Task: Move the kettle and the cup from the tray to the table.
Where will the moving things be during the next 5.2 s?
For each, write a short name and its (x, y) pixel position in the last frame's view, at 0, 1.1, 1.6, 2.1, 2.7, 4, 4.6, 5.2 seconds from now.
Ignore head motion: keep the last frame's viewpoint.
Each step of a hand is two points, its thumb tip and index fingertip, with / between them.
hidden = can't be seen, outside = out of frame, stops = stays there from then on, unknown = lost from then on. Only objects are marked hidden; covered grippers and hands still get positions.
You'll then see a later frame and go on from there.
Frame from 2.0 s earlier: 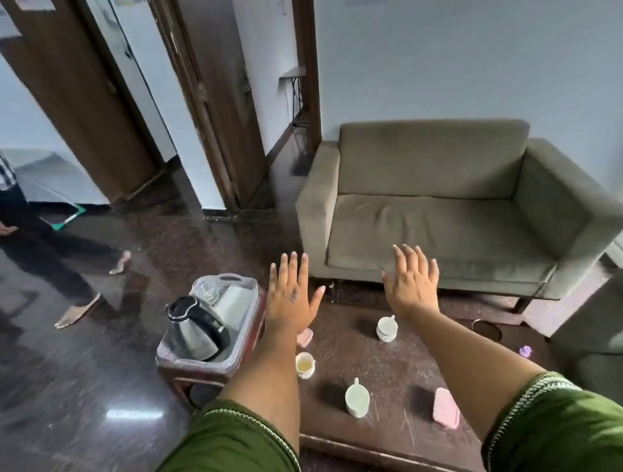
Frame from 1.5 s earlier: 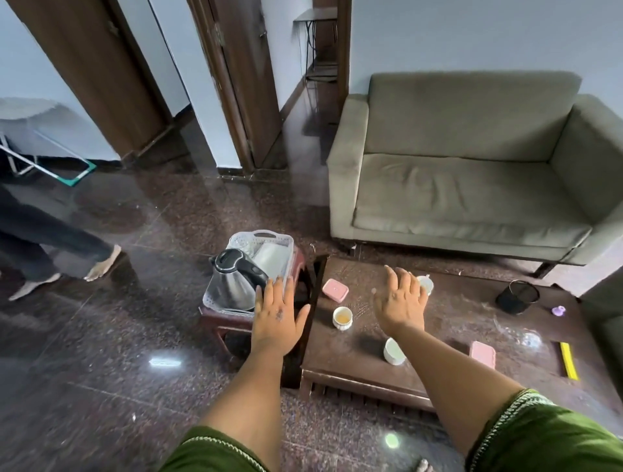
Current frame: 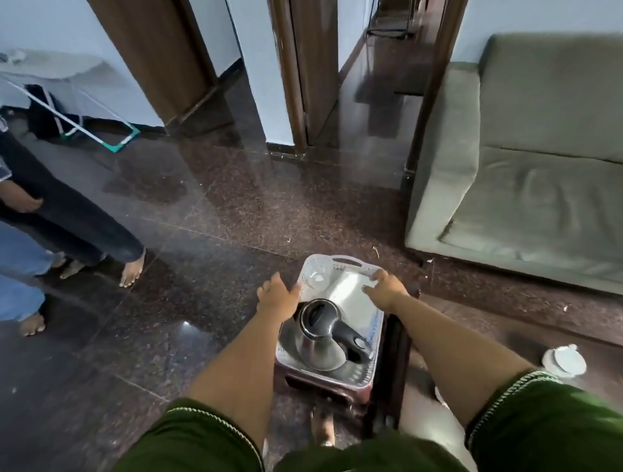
clear glass cup: (315, 275) (319, 274) (354, 263) (534, 356) outside (593, 418) outside (611, 426)
left hand: (297, 280)/(274, 271) (314, 271)/(306, 271) (342, 255)/(339, 255) (550, 363)/(531, 355) outside outside/(595, 411) outside/(617, 404) (504, 411)/(486, 392)
right hand: (364, 286)/(373, 279) (332, 276)/(331, 262) (368, 258)/(364, 254) (576, 362)/(560, 352) outside outside outside (529, 411)/(518, 386)

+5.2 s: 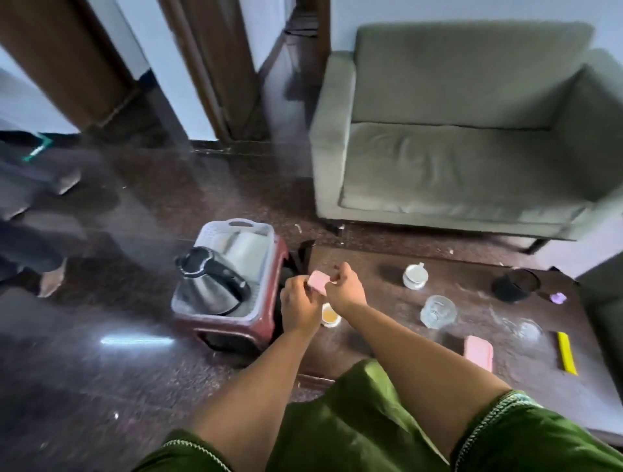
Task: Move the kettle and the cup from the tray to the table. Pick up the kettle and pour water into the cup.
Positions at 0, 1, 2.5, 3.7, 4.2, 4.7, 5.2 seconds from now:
steel kettle with black handle: (209, 282) (219, 281) (444, 343) (477, 356) (487, 348) (495, 342) (498, 341)
left hand: (314, 289)/(307, 281) (196, 282)/(189, 275) (478, 348)/(429, 304) (435, 327)/(423, 294) (449, 326)/(437, 295) stops
right hand: (331, 286)/(331, 274) (221, 277)/(230, 276) (482, 337)/(487, 345) (497, 312)/(502, 333) (504, 298)/(507, 320) (493, 288)/(511, 309) (501, 290)/(514, 311)

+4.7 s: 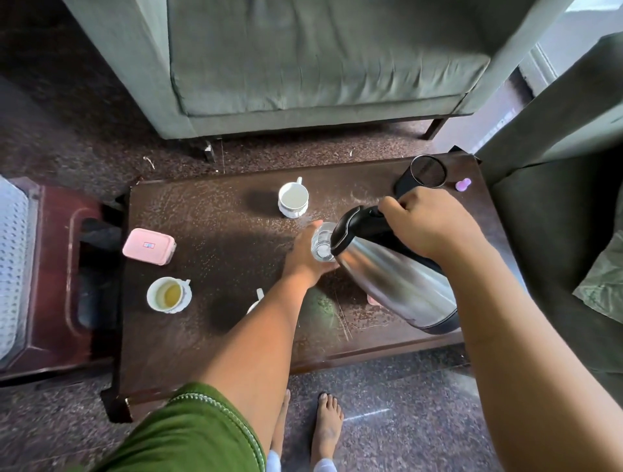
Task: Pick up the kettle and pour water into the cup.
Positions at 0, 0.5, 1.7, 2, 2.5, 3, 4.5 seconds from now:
steel kettle with black handle: (397, 272) (400, 270) (410, 267) stops
right hand: (384, 196)/(414, 226) (396, 197)/(417, 226) (413, 193)/(436, 221) (411, 194)/(435, 224) (410, 194)/(431, 223) (402, 194)/(421, 222) (404, 190)/(421, 218)

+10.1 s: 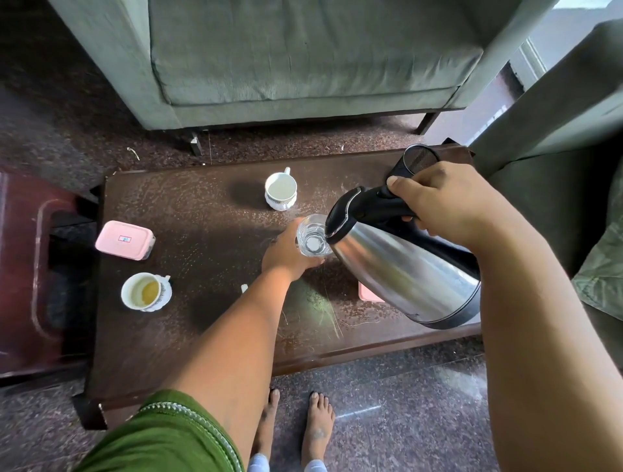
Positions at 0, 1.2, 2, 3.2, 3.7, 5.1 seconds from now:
right hand: (391, 172)/(413, 212) (387, 168)/(411, 205) (384, 169)/(409, 206) (391, 164)/(417, 204) (394, 168)/(421, 206) (388, 158)/(416, 198)

